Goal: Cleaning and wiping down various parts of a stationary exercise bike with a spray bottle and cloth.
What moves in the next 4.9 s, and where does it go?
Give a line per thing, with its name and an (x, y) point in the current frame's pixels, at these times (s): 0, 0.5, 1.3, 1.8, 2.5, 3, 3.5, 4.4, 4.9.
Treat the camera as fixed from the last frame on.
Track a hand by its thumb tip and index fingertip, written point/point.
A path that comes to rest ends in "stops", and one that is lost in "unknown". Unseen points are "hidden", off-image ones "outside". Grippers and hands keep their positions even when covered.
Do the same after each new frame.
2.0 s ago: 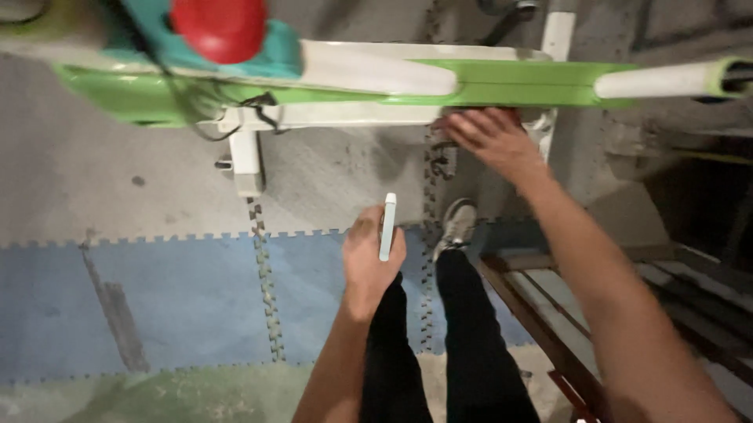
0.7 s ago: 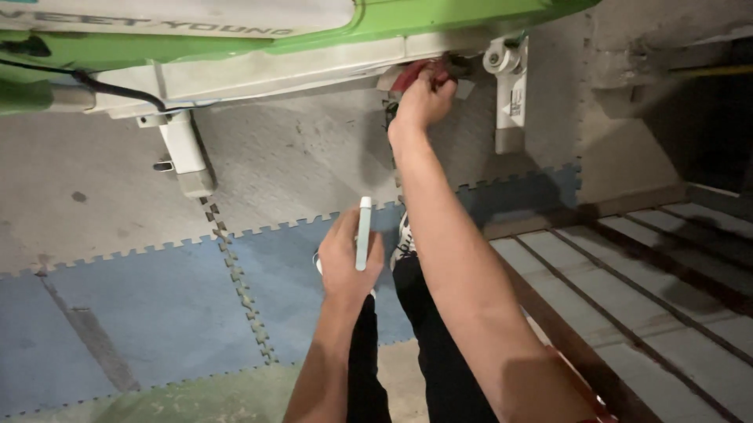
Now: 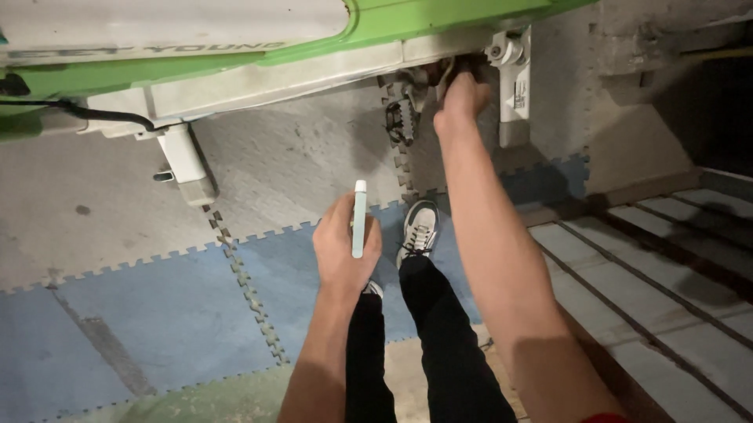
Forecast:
green spray bottle with pale blue head: (359, 226) (362, 234) (289, 252) (282, 248) (250, 256) (259, 251) (250, 251) (220, 265) (202, 262)
red and grey cloth: (456, 73) (430, 93) (269, 110) (379, 78) (318, 93) (382, 83) (279, 107) (164, 98) (196, 101)
left hand: (366, 216)/(356, 193) (368, 224)/(362, 200) (298, 244)/(283, 217) (288, 238)/(275, 211) (254, 246)/(241, 225) (264, 241)/(254, 217) (256, 239)/(240, 220) (224, 251)/(205, 235) (202, 248)/(183, 233)
right hand: (468, 71)/(468, 68) (430, 92)/(438, 80) (280, 104)/(276, 93) (392, 72)/(390, 67) (306, 106)/(318, 95) (377, 101)/(375, 97) (266, 119)/(270, 116) (167, 119)/(129, 111) (203, 126)/(183, 114)

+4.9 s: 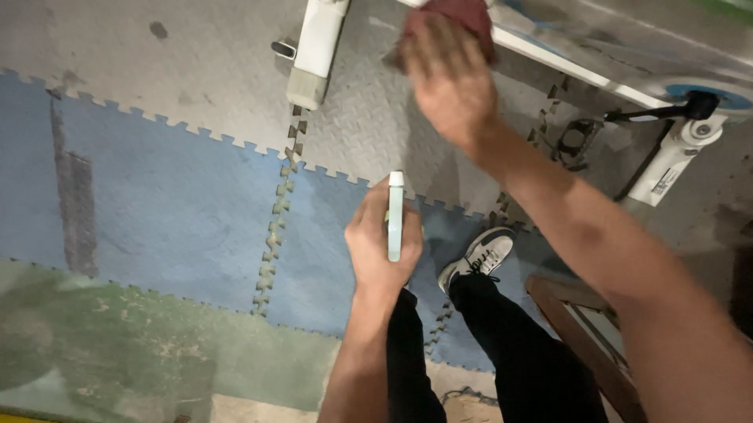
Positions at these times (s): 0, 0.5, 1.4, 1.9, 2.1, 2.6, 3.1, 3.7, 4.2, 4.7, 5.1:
green spray bottle with pale blue head: (394, 221) (374, 227) (403, 233) (425, 243) (440, 250) (437, 268) (377, 222) (291, 142) (224, 163) (159, 184) (131, 159)
red and grey cloth: (447, 31) (429, 30) (388, 28) (467, 33) (479, 34) (494, 32) (489, 120) outside outside outside outside
left hand: (402, 205)/(393, 178) (382, 210)/(369, 183) (410, 218)/(400, 185) (436, 226)/(431, 193) (453, 233)/(448, 199) (445, 243)/(440, 206) (393, 197)/(387, 157) (309, 215)/(297, 181) (243, 189)/(225, 143) (168, 154)/(151, 123) (134, 137)/(93, 69)

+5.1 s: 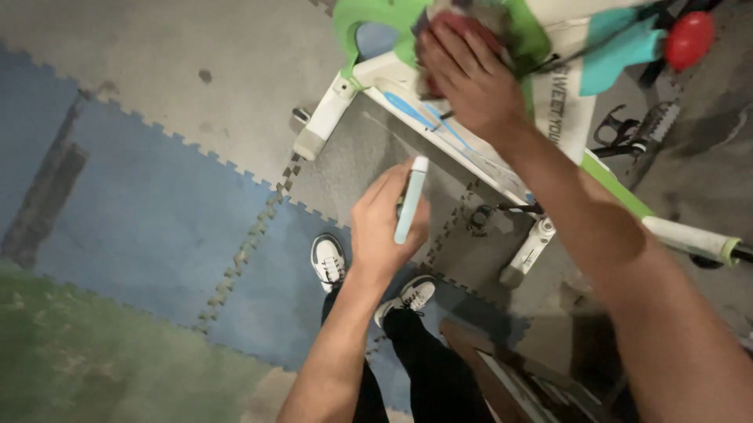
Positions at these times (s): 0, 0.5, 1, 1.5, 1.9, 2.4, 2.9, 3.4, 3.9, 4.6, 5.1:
green spray bottle with pale blue head: (409, 204) (403, 206) (402, 206) (405, 208) (404, 209) (400, 215) (396, 202) (377, 192) (380, 178) (347, 170) (344, 170)
red and grey cloth: (461, 41) (500, 55) (475, 45) (439, 44) (491, 46) (445, 75) (436, 77) (421, 80) (428, 39) (406, 34) (408, 61)
left hand: (414, 194)/(415, 162) (410, 199)/(404, 165) (410, 204)/(403, 164) (415, 208)/(407, 163) (412, 203)/(405, 163) (408, 208)/(403, 170) (409, 210)/(396, 165) (380, 189)/(369, 155) (383, 181)/(377, 172) (350, 170)/(342, 145) (347, 167)/(336, 142)
right hand: (449, 80)/(430, 42) (493, 93)/(472, 55) (467, 84)/(442, 57) (435, 80)/(420, 60) (486, 82)/(456, 57) (443, 104)/(424, 79) (442, 99)/(423, 72) (419, 106)/(410, 86) (415, 69)/(410, 57) (393, 66)/(386, 45) (404, 92)/(396, 72)

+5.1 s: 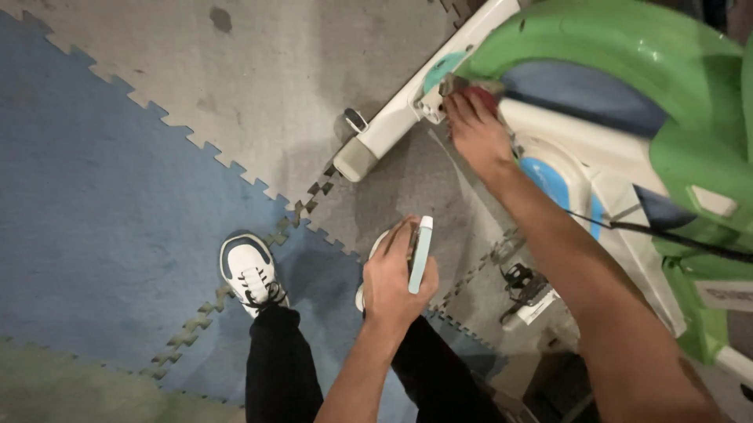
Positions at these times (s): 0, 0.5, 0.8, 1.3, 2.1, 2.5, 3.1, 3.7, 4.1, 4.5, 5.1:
green spray bottle with pale blue head: (419, 257) (428, 246) (423, 245) (430, 239) (428, 231) (427, 235) (428, 235) (426, 237) (429, 235) stops
red and grey cloth: (471, 96) (445, 88) (433, 103) (404, 145) (400, 98) (372, 133) (378, 141) (362, 167) (363, 140) (380, 143) (372, 142)
left hand: (423, 253)/(411, 218) (431, 242)/(424, 210) (428, 241)/(415, 207) (435, 236)/(424, 206) (432, 231)/(422, 206) (431, 235)/(422, 220) (432, 237)/(421, 214) (428, 237)/(417, 217) (431, 236)/(421, 216) (429, 237)/(418, 219) (434, 239)/(424, 226)
right hand: (457, 130)/(452, 104) (418, 114)/(428, 96) (427, 127)/(425, 104) (398, 159)/(406, 157) (398, 122)/(397, 83) (383, 153)/(380, 124) (386, 161)/(387, 129) (368, 185)/(360, 155) (356, 159)/(357, 132) (383, 168)/(371, 140) (375, 158)/(375, 134)

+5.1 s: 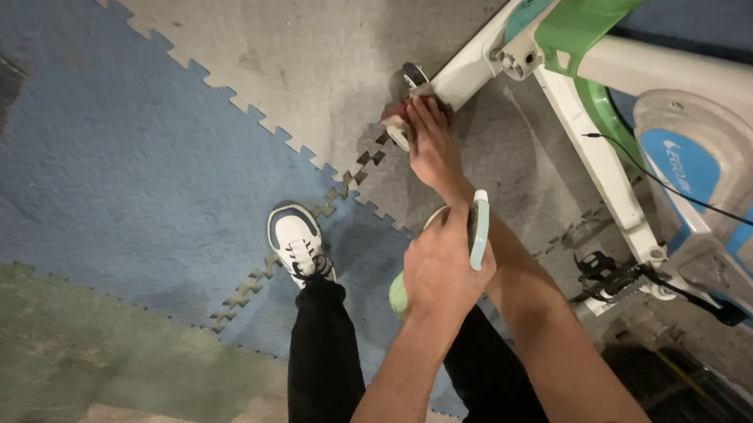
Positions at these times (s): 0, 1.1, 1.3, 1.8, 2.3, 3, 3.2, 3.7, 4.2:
green spray bottle with pale blue head: (474, 235) (470, 238) (470, 239) (466, 238) (470, 245) (442, 244) (454, 267) (505, 343) (559, 356)
red and grey cloth: (411, 115) (409, 141) (432, 114) (453, 81) (503, 103) (578, 93) (722, 81) (648, 26) (712, 71)
left hand: (477, 236)/(465, 220) (476, 244)/(464, 213) (473, 240)/(463, 214) (472, 237)/(461, 218) (475, 241)/(467, 210) (457, 243)/(439, 213) (472, 261)/(452, 228) (514, 332)/(504, 282) (563, 342)/(554, 286)
right hand: (413, 134)/(415, 106) (411, 165)/(424, 136) (422, 143)/(426, 112) (433, 95)/(444, 70) (467, 138)/(466, 115) (521, 122)/(527, 96) (632, 123)/(644, 75) (557, 63)/(594, 24) (658, 116)/(662, 78)

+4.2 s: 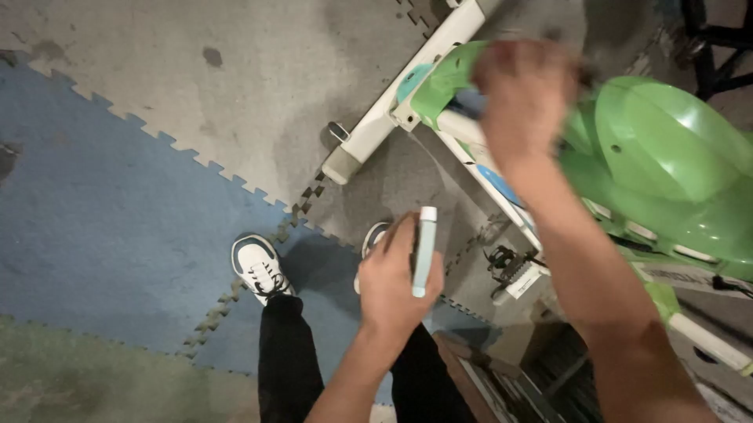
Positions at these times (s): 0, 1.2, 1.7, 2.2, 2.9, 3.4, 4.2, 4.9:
green spray bottle with pale blue head: (422, 255) (433, 273) (481, 302) (499, 317) (493, 324) (499, 342) (426, 337) (420, 212)
red and grey cloth: (527, 65) (514, 88) (596, 117) (569, 83) (541, 132) (571, 148) (452, 268) (419, 190)
left hand: (426, 247)/(414, 209) (441, 266)/(435, 226) (492, 303)/(489, 257) (507, 317)/(506, 277) (499, 332)/(503, 284) (509, 352)/(509, 299) (433, 350)/(447, 309) (431, 236)/(430, 213)
right hand: (502, 98)/(500, 72) (478, 111)/(481, 84) (543, 138)/(588, 91) (531, 113)/(560, 74) (533, 169)/(515, 131) (556, 186)/(539, 151) (453, 282)/(436, 257) (418, 205)/(413, 201)

